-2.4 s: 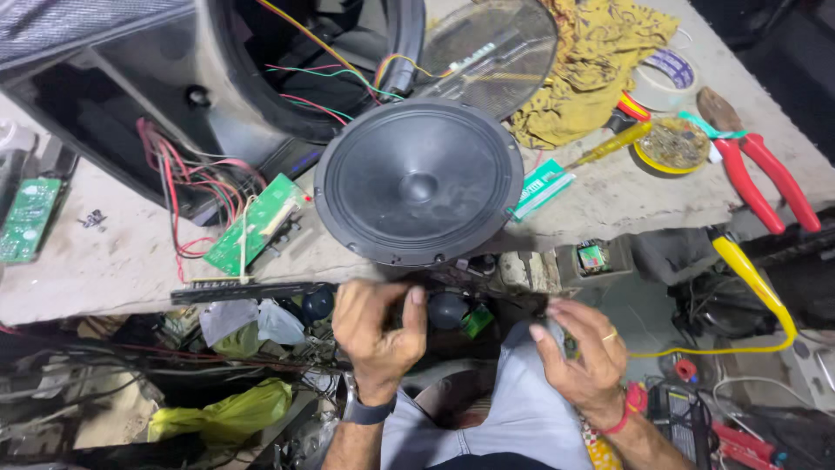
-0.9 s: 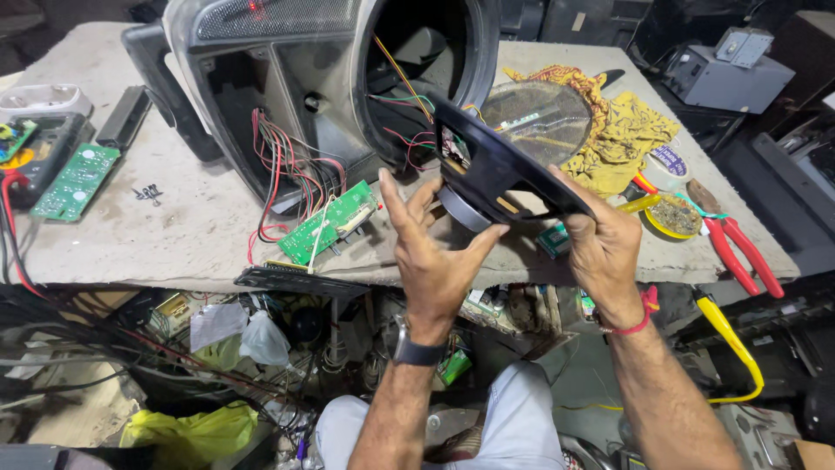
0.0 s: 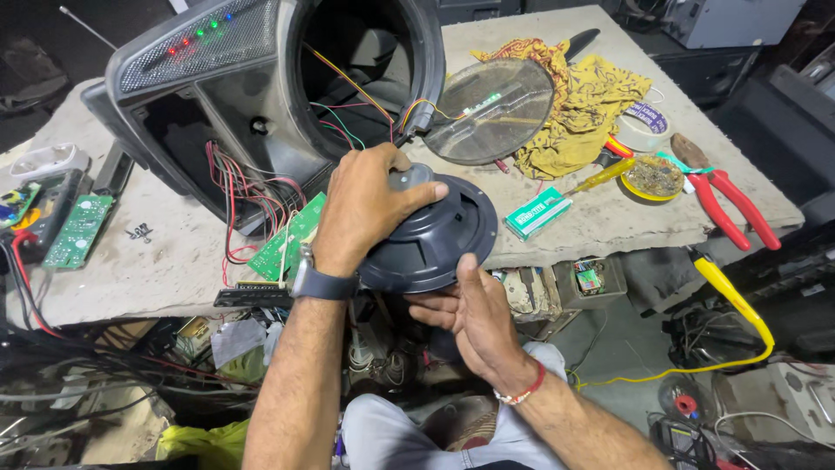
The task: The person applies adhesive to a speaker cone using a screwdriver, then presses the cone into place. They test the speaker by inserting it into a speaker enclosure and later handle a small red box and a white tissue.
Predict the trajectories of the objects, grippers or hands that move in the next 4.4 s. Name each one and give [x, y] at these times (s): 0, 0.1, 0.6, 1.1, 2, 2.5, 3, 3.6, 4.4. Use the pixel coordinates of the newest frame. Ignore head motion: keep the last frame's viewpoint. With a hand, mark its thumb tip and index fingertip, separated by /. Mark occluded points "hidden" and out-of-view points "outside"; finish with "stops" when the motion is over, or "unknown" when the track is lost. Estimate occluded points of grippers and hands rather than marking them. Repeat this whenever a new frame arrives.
black speaker driver (cone and frame): [428, 235] [421, 244] [421, 240] [411, 236] [411, 236] [411, 236] [411, 236] [411, 236] [415, 229]
round silver speaker magnet: [411, 180] [411, 201] [409, 195] [416, 192] [416, 192] [416, 192] [416, 192] [416, 192] [405, 186]
yellow-handled screwdriver: [603, 176] [603, 176] [603, 176] [616, 180] [637, 208] [602, 251] [613, 248] [614, 242] [584, 239]
left hand: [442, 194]/[400, 173] [435, 228]/[404, 186] [423, 231]/[402, 163] [543, 243]/[526, 195] [544, 242]/[525, 192] [541, 239]/[524, 199] [543, 237]/[524, 207] [544, 234]/[524, 203] [427, 213]/[391, 153]
right hand: [474, 259]/[428, 263] [461, 272]/[430, 300] [494, 284]/[501, 275] [585, 193]/[588, 192] [614, 207]/[643, 202] [584, 245]/[596, 239] [590, 237]/[600, 232] [603, 228]/[602, 234] [572, 237]/[579, 224]

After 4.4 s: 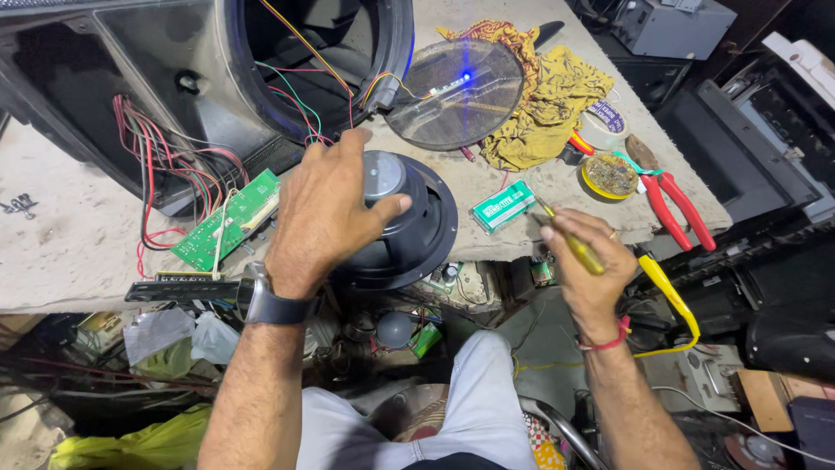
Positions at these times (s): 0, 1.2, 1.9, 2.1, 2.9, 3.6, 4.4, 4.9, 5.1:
round silver speaker magnet: [380, 176] [386, 164] [384, 159] [384, 157] [372, 132] [370, 134] [370, 136] stops
yellow-handled screwdriver: [569, 238] [492, 181] [489, 179] [491, 181] [473, 114] [476, 152] [484, 129] [495, 125] [492, 125]
left hand: [404, 207]/[362, 138] [393, 172]/[387, 134] [384, 165]/[385, 131] [381, 160]/[385, 130] [357, 72]/[379, 129] [362, 78]/[381, 129] [361, 83]/[381, 130] [366, 88]/[383, 138] [369, 89]/[383, 139]
right hand: [550, 233]/[558, 220] [474, 175]/[471, 168] [468, 177]/[470, 164] [471, 178]/[472, 167] [449, 108]/[455, 96] [451, 149]/[457, 130] [467, 126]/[472, 113] [480, 116]/[479, 109] [478, 117]/[480, 109]

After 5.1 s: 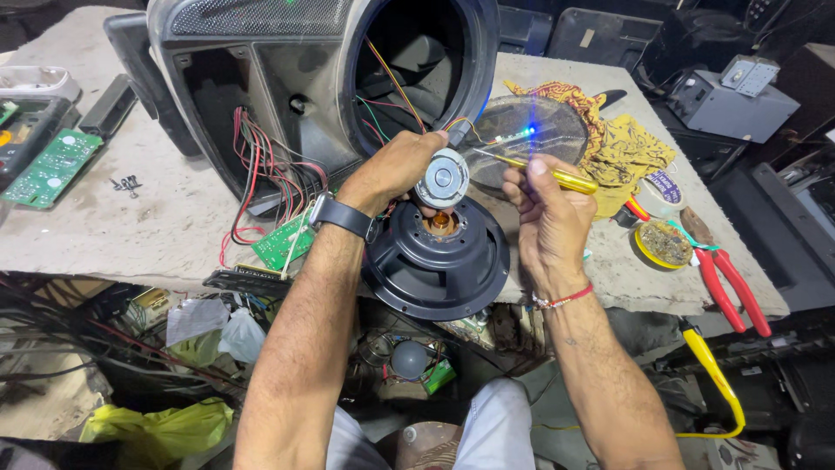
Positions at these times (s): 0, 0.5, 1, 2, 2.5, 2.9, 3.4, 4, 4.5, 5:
round silver speaker magnet: [442, 178] [438, 185] [421, 181] [414, 184] [410, 192] stops
yellow-handled screwdriver: [551, 175] [533, 194] [644, 282] [634, 282] [636, 281] [639, 285] [625, 288] [614, 290] [620, 253] [476, 201]
small green adhesive box: [588, 255] [588, 255] [588, 255] [588, 255] [588, 255] [588, 255] [563, 247] [552, 255] [543, 259] [543, 259]
left hand: [443, 133]/[447, 176] [438, 141]/[444, 182] [423, 132]/[429, 175] [400, 134]/[394, 175] [416, 112]/[382, 156] [418, 110]/[379, 149] [552, 276]/[536, 213] [520, 270]/[530, 213] [536, 267]/[526, 208] [403, 364]/[392, 355]
right hand: [539, 166]/[539, 160] [520, 188]/[518, 182] [628, 274]/[647, 269] [630, 271]/[646, 275] [631, 271]/[647, 274] [631, 276]/[649, 278] [613, 282]/[623, 278] [607, 287]/[610, 283] [642, 250]/[632, 252] [469, 197]/[472, 194]

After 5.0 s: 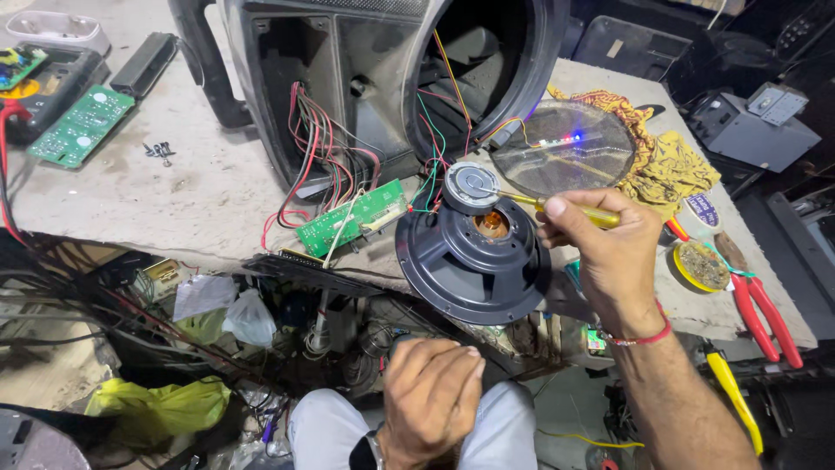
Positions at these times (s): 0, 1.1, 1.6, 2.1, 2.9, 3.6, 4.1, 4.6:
yellow-handled screwdriver: [564, 208] [541, 213] [541, 219] [541, 217] [538, 216] [518, 216] [510, 222] [572, 233]
left hand: [481, 363]/[475, 353] [487, 212]/[403, 137] [487, 210]/[405, 142] [484, 210]/[409, 144] [485, 209]/[412, 148] [485, 212]/[410, 149] [483, 208]/[408, 146] [471, 208]/[406, 144]
right hand: [559, 203]/[559, 199] [529, 212]/[534, 202] [532, 220]/[538, 207] [532, 219]/[539, 208] [534, 219]/[540, 205] [522, 227]/[529, 213] [517, 238]/[525, 225] [580, 253]/[592, 243]

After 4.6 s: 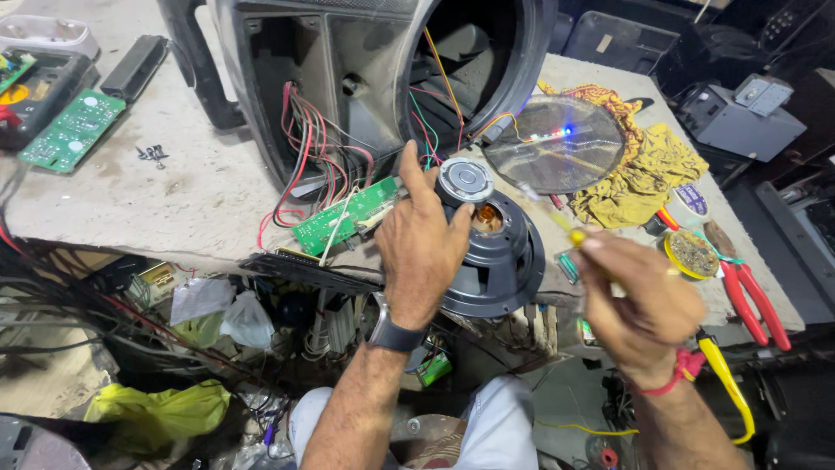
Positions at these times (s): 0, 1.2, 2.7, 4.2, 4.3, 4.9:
round silver speaker magnet: [465, 181] [490, 176] stops
yellow-handled screwdriver: [571, 232] [669, 306] [680, 308] [649, 310] [657, 305] [633, 207]
small green adhesive box: [568, 268] [624, 259] [623, 279] [625, 271] [625, 268] [611, 265]
left hand: [469, 207]/[404, 142] [611, 280]/[610, 228] [576, 287]/[610, 231] [614, 292]/[614, 220] [616, 292]/[612, 219] [540, 234]/[519, 194]
right hand: [579, 252]/[591, 243] [659, 301]/[665, 291] [677, 312]/[675, 301] [674, 316]/[663, 317] [683, 311]/[671, 315] [667, 206]/[647, 208]

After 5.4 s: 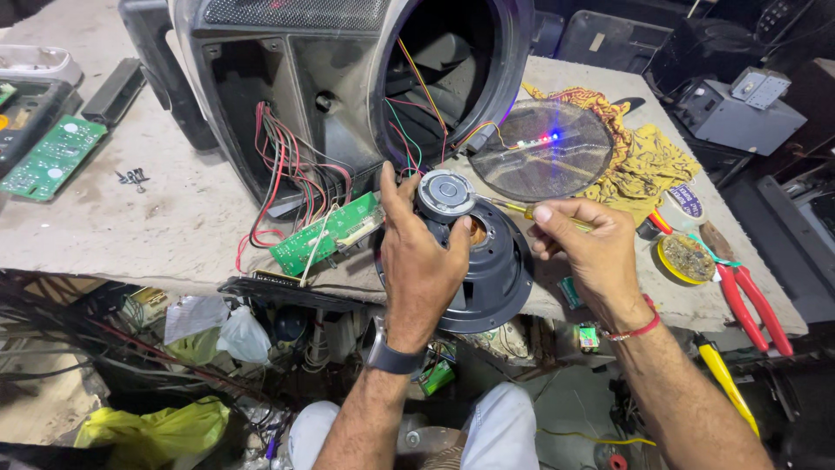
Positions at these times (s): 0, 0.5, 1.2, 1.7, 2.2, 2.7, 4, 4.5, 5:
round silver speaker magnet: [446, 195] [451, 193] [449, 193] [450, 191] [448, 190] [446, 190] [450, 192] [452, 188] [459, 183]
yellow-handled screwdriver: [541, 215] [549, 200] [547, 208] [542, 214] [538, 216] [523, 222] [662, 266] [697, 304] [697, 304]
left hand: [463, 221]/[381, 164] [465, 218]/[387, 166] [466, 218]/[397, 173] [468, 216]/[395, 173] [468, 213]/[398, 171] [467, 213]/[401, 175] [467, 214]/[387, 158] [477, 209]/[377, 133] [480, 209]/[414, 147]
right hand: [544, 212]/[537, 213] [564, 200]/[556, 202] [548, 215]/[545, 203] [542, 221]/[541, 207] [542, 220]/[542, 205] [528, 233]/[535, 214] [656, 283]/[669, 277] [580, 229]/[587, 207] [535, 154]/[505, 171]

